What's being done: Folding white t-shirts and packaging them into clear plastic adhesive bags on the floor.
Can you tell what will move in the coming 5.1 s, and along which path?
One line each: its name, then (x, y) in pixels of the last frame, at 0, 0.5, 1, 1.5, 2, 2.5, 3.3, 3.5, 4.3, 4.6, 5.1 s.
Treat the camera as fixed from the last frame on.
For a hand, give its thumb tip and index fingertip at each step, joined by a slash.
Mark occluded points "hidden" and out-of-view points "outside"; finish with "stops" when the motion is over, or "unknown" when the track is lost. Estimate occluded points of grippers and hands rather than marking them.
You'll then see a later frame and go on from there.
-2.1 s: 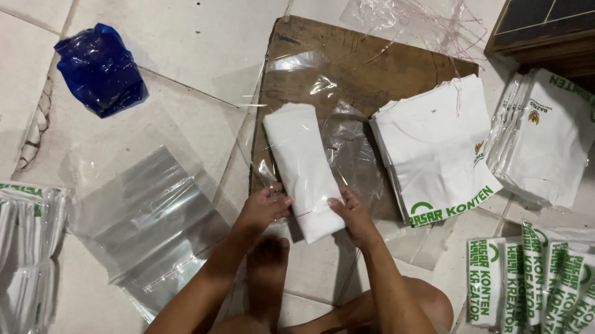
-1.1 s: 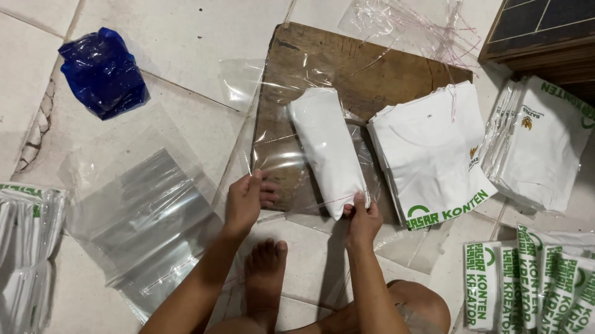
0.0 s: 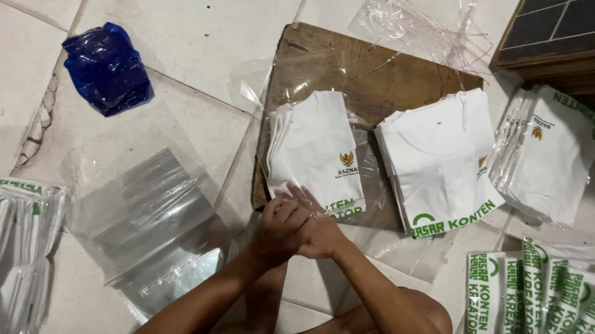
white t-shirt with green print: (316, 155) (317, 152) (320, 147) (309, 156) (304, 162) (301, 162) (305, 164) (299, 133) (307, 120) (328, 138) (296, 177)
clear plastic adhesive bag: (305, 137) (303, 136) (308, 133) (301, 139) (301, 146) (300, 146) (303, 149) (299, 130) (307, 116) (328, 142) (295, 168)
left hand: (307, 218)/(307, 224) (318, 208)/(315, 218) (321, 200)/(319, 210) (270, 185)/(258, 173) (263, 197)/(262, 200) (253, 205)/(261, 208) (254, 196)/(258, 201) (251, 187)/(257, 194) (242, 144)/(235, 132) (212, 139)/(210, 127) (221, 135)/(209, 119)
right hand: (285, 237)/(282, 200) (276, 161)/(277, 133) (270, 140)/(271, 115) (263, 184)/(254, 163) (368, 196)/(368, 189) (361, 190)/(356, 198) (368, 181)/(365, 195) (366, 174)/(364, 187) (385, 144)/(381, 151) (456, 159)/(455, 174) (385, 136)/(386, 130)

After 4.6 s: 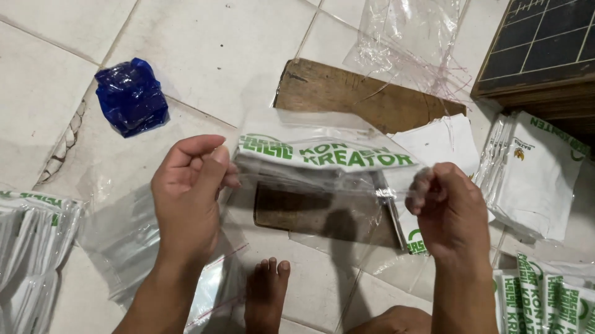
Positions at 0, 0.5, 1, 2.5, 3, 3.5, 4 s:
white t-shirt with green print: (321, 150) (294, 191) (293, 194) (283, 170) (285, 167) (287, 179) (289, 168)
clear plastic adhesive bag: (321, 153) (294, 183) (293, 186) (283, 165) (286, 160) (288, 171) (288, 165)
left hand: (223, 150)/(221, 140) (226, 152)/(216, 139) (249, 182)/(242, 184) (238, 125)/(243, 125) (236, 121)/(241, 124) stops
right hand: (433, 167)/(432, 181) (374, 153)/(375, 148) (340, 189)/(347, 185) (253, 108)/(257, 112) (274, 287)/(269, 294) (335, 123)/(340, 126) (332, 117)/(335, 118)

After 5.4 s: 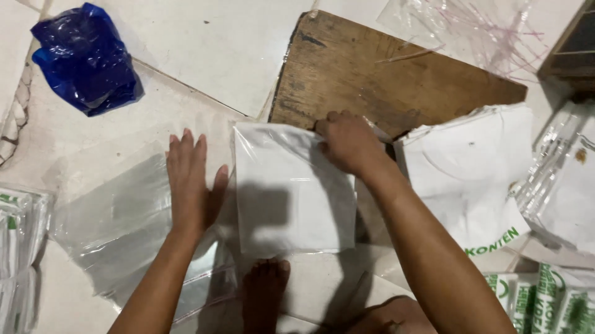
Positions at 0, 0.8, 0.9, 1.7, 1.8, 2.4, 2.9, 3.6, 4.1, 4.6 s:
white t-shirt with green print: (294, 190) outside outside outside stops
clear plastic adhesive bag: (294, 190) outside outside outside stops
white t-shirt with green print: (468, 176) (468, 176) (468, 176) (467, 185) (467, 186) (451, 233) (446, 209) (418, 267) (379, 279) (378, 286)
clear plastic adhesive bag: hidden hidden hidden hidden hidden hidden hidden (147, 245) (144, 242) (126, 252)
left hand: (225, 168)/(203, 137) (345, 230)/(350, 201) (336, 231)/(340, 203) (412, 229)/(449, 206) (409, 224)/(452, 204) (415, 222)/(419, 219) (466, 170)/(461, 160) (209, 273)/(197, 274) (211, 275)/(202, 270) (201, 267)/(207, 263)
right hand: (323, 146)/(323, 137) outside outside (452, 260)/(446, 268) (465, 266)/(462, 274) (439, 324)/(444, 308) (473, 224)/(496, 205) (423, 285)/(433, 278) (373, 296)/(380, 274) (374, 298)/(382, 278)

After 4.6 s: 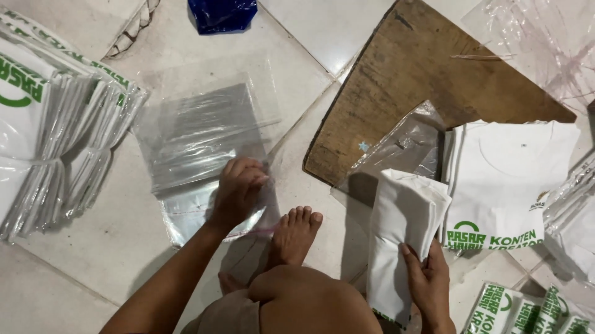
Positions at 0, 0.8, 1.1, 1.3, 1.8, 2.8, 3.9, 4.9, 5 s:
white t-shirt with green print: (405, 243) (411, 259) (398, 247) (384, 257) (388, 256) (370, 218) (359, 212) (373, 158) (384, 159)
clear plastic adhesive bag: (206, 144) (365, 92) (364, 94) (367, 94) (364, 96) (380, 87) (386, 130) (362, 135) (367, 141)
left hand: (263, 177)/(264, 178) (338, 177)/(338, 158) (331, 153)/(335, 161) (340, 154)/(357, 163) (341, 154)/(345, 162) (350, 152)/(370, 142) (350, 173)/(338, 163) (346, 191)/(342, 180) (341, 190)/(340, 181)
right hand: (405, 246)/(413, 233) (411, 260)/(412, 253) (399, 250)/(401, 238) (385, 255)/(384, 249) (389, 251)/(389, 242) (368, 229)/(382, 207) (363, 202)/(364, 192) (388, 207)/(381, 210) (394, 210)/(390, 212)

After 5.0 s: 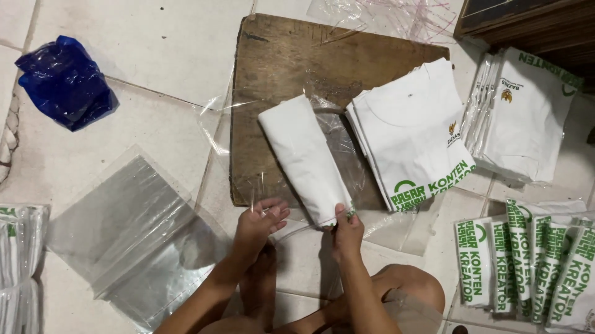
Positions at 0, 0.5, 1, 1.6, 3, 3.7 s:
white t-shirt with green print: (305, 162) (315, 144) (310, 148) (293, 154) (282, 163) (279, 170)
clear plastic adhesive bag: (284, 153) (285, 142) (282, 145) (279, 142) (279, 153) (276, 157)
left hand: (278, 209)/(277, 200) (318, 225)/(320, 209) (308, 207)/(303, 219) (298, 216)/(298, 222) (253, 202)/(248, 208) (233, 206)/(238, 209)
right hand: (338, 203)/(338, 205) (347, 198)/(364, 204) (317, 215)/(323, 195) (255, 159)/(256, 133) (341, 199)/(347, 207) (342, 189)/(347, 203)

